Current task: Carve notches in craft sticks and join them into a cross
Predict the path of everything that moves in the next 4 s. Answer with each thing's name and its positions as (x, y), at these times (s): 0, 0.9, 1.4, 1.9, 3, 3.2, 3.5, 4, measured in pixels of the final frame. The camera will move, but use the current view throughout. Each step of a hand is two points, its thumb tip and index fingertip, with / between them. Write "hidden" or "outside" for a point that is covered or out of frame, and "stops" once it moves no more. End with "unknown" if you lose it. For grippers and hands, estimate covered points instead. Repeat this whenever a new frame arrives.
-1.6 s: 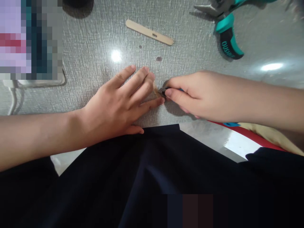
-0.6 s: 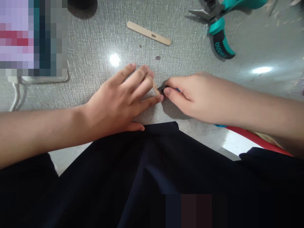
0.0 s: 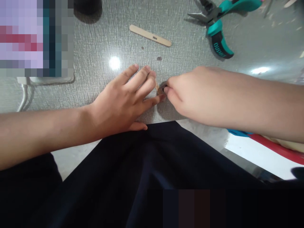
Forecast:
blue utility knife: (202, 109) (190, 107) (193, 111) (200, 112) (218, 100) (212, 102) (200, 104) (192, 108)
left hand: (145, 123)/(161, 96) (146, 122)/(164, 93) (144, 122)/(164, 96) (143, 120)/(159, 94) (154, 127)/(164, 95) (148, 127)/(165, 95) (152, 124)/(167, 96) (150, 127)/(165, 97)
right hand: (167, 93)/(176, 103) (164, 91)/(164, 100) (165, 95)/(167, 102) (148, 102)/(157, 102) (161, 88)/(188, 108) (159, 87)/(178, 108) (160, 90)/(175, 103) (161, 90)/(172, 101)

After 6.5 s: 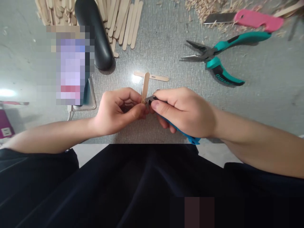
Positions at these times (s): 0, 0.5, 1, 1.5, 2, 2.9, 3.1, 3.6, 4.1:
blue utility knife: (173, 122) (176, 123) (172, 121) (172, 113) (171, 112) (167, 120) (166, 120) (165, 120) (165, 124)
wooden craft stick with a shallow cut: (145, 92) (144, 89) (145, 89) (143, 86) (147, 90) (145, 84) (145, 85) (148, 88) (150, 88)
left hand: (147, 107)/(141, 112) (153, 109)/(140, 110) (151, 105)/(140, 106) (152, 105)/(142, 102) (151, 107)/(139, 106) (151, 103)/(138, 103) (150, 103)/(139, 102) (153, 104)/(141, 105) (148, 100)/(141, 104)
right hand: (149, 104)/(159, 119) (144, 99)/(153, 115) (146, 101)/(154, 115) (149, 91)/(154, 106) (150, 87)/(155, 102) (140, 104)/(152, 115) (144, 101)/(153, 115) (144, 101)/(151, 112) (146, 102)/(140, 108)

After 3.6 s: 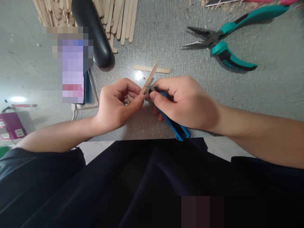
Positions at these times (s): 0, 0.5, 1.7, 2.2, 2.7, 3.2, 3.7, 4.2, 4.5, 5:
blue utility knife: (168, 113) (169, 117) (169, 119) (172, 119) (169, 118) (172, 122) (171, 121) (177, 120) (176, 118) (170, 115)
wooden craft stick with a shallow cut: (148, 81) (150, 81) (150, 81) (148, 76) (149, 76) (149, 80) (148, 80) (149, 77) (150, 75) (149, 74)
left hand: (154, 96)/(143, 99) (149, 93)/(142, 98) (145, 94)/(141, 98) (150, 91)/(142, 93) (150, 93)/(141, 94) (147, 94)/(140, 99) (143, 95)/(139, 100) (151, 100)/(142, 97) (151, 98)/(142, 95) (150, 93)/(141, 94)
right hand: (145, 96)/(153, 106) (148, 97)/(142, 102) (146, 99)/(150, 110) (142, 97)/(146, 105) (140, 97)/(149, 107) (138, 100)/(155, 112) (141, 100)/(156, 112) (139, 99)/(155, 110) (139, 96)/(151, 105) (142, 96)/(150, 105)

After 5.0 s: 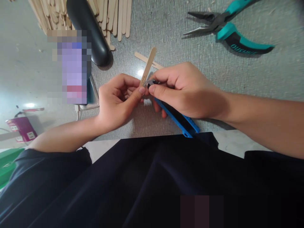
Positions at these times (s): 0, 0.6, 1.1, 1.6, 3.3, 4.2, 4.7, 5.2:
blue utility knife: (173, 110) (205, 78) (194, 79) (190, 91) (220, 82) (218, 82) (207, 89) (207, 96)
wooden craft stick with a shallow cut: (148, 68) (152, 100) (151, 83) (153, 83) (153, 84) stops
left hand: (150, 88)/(142, 90) (146, 98)/(149, 96) (148, 113)/(157, 92) (154, 120)/(165, 91) (155, 120)/(163, 90) (154, 123)/(163, 92) (155, 122)/(163, 90) (155, 121)/(163, 88)
right hand: (142, 92)/(151, 101) (168, 46)/(181, 77) (165, 78)/(182, 79) (163, 83)/(171, 93) (162, 86)/(168, 97) (162, 86)/(164, 99) (156, 91)/(166, 97) (162, 89)/(172, 98)

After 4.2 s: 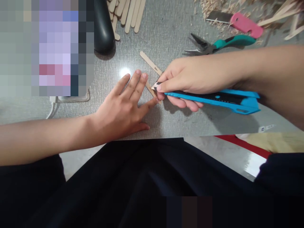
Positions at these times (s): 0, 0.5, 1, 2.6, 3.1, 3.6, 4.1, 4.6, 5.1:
blue utility knife: (207, 98) (198, 101) (195, 107) (209, 103) (200, 99) (196, 101) (192, 108) (192, 109) (191, 105)
right hand: (159, 91)/(159, 103) (153, 95)/(162, 102) (158, 94)/(165, 104) (157, 96)/(172, 102) (155, 96)/(167, 103) (158, 94)/(163, 103) (156, 94)/(165, 102) (152, 95)/(164, 101) (151, 96)/(166, 99)

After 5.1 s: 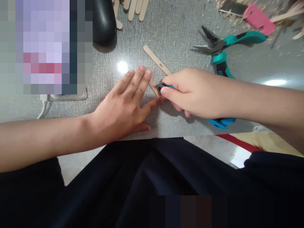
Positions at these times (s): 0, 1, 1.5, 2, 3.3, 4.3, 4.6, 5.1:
blue utility knife: (196, 106) (194, 105) (190, 100) (193, 106) hidden (195, 119) (194, 120) (208, 121)
wooden craft stick with a shallow cut: (153, 86) (154, 87) (154, 85) (150, 86) (151, 96) (154, 97) stops
left hand: (147, 123)/(161, 97) (145, 123)/(163, 99) (138, 68)/(148, 71) (150, 99)/(140, 86) (143, 119)/(149, 100) (146, 134)/(165, 106) (146, 135)/(163, 107) (146, 133)/(161, 107)
right hand: (152, 95)/(169, 99) (157, 92)/(173, 98) (169, 86)/(177, 99) (167, 104)/(168, 112) unknown

